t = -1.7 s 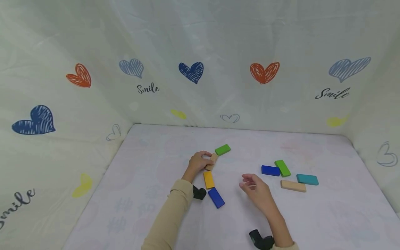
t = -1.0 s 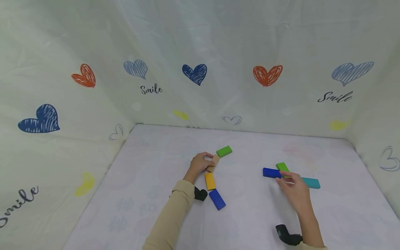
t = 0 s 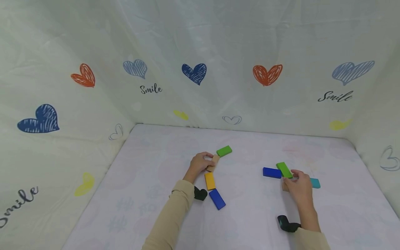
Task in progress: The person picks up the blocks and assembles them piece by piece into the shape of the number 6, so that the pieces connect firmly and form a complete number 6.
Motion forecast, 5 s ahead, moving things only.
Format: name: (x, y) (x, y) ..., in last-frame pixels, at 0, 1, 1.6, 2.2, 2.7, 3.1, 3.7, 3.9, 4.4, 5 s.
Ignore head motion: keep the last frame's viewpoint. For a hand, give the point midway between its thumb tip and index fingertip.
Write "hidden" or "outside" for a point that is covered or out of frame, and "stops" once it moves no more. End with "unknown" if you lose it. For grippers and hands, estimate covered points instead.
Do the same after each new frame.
green block: (284, 170) (285, 171) (285, 168) (265, 171) (253, 172) (242, 174) (232, 172) (231, 172) (224, 171) (222, 171)
right hand: (289, 177) (290, 179) (289, 176) (271, 175) (257, 173) (247, 172) (238, 172) (237, 172) (229, 171) (227, 171)

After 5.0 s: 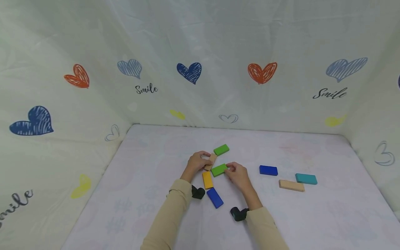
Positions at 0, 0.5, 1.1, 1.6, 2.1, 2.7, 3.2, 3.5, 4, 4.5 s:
right hand: (224, 170) (224, 172) (224, 173) (225, 172) (234, 170) (268, 169) (274, 172) stops

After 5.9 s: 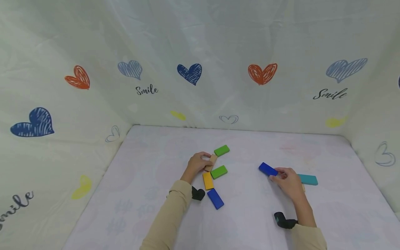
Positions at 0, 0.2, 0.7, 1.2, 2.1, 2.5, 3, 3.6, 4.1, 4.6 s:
blue block: (268, 170) (266, 169) (257, 166) (250, 166) (238, 169) stops
right hand: (273, 176) (271, 174) (261, 170) (254, 168) (244, 169) stops

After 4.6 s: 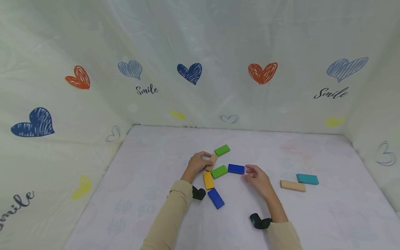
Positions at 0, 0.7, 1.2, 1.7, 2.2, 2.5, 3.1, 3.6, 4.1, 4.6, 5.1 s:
plain wooden block: (292, 186) (292, 186) (292, 186) (291, 186) (291, 188) (291, 188) (289, 185) (282, 184) (269, 186) (259, 185) (251, 184)
right hand: (244, 172) (268, 176) (286, 181) (292, 186) (291, 189) (291, 190) (289, 187) (282, 185) (269, 184) (259, 181) (254, 180)

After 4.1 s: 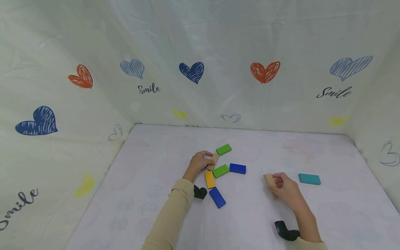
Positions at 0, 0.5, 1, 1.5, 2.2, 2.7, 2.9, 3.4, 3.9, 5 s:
plain wooden block: (271, 185) (261, 185) (253, 184) (251, 183) (252, 183) (252, 183) (252, 183) (251, 183) stops
right hand: (271, 183) (260, 180) (255, 179) (254, 178) (251, 178) stops

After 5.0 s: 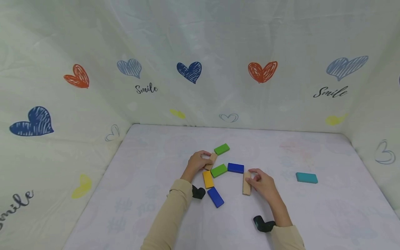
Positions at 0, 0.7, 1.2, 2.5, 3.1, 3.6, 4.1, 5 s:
teal block: (307, 178) (307, 178) (307, 178) (306, 178) (306, 178) (303, 179) (295, 184) (247, 202)
right hand: (248, 177) (274, 175) (297, 177) (312, 181) (311, 182) (307, 184) (299, 188) (248, 207)

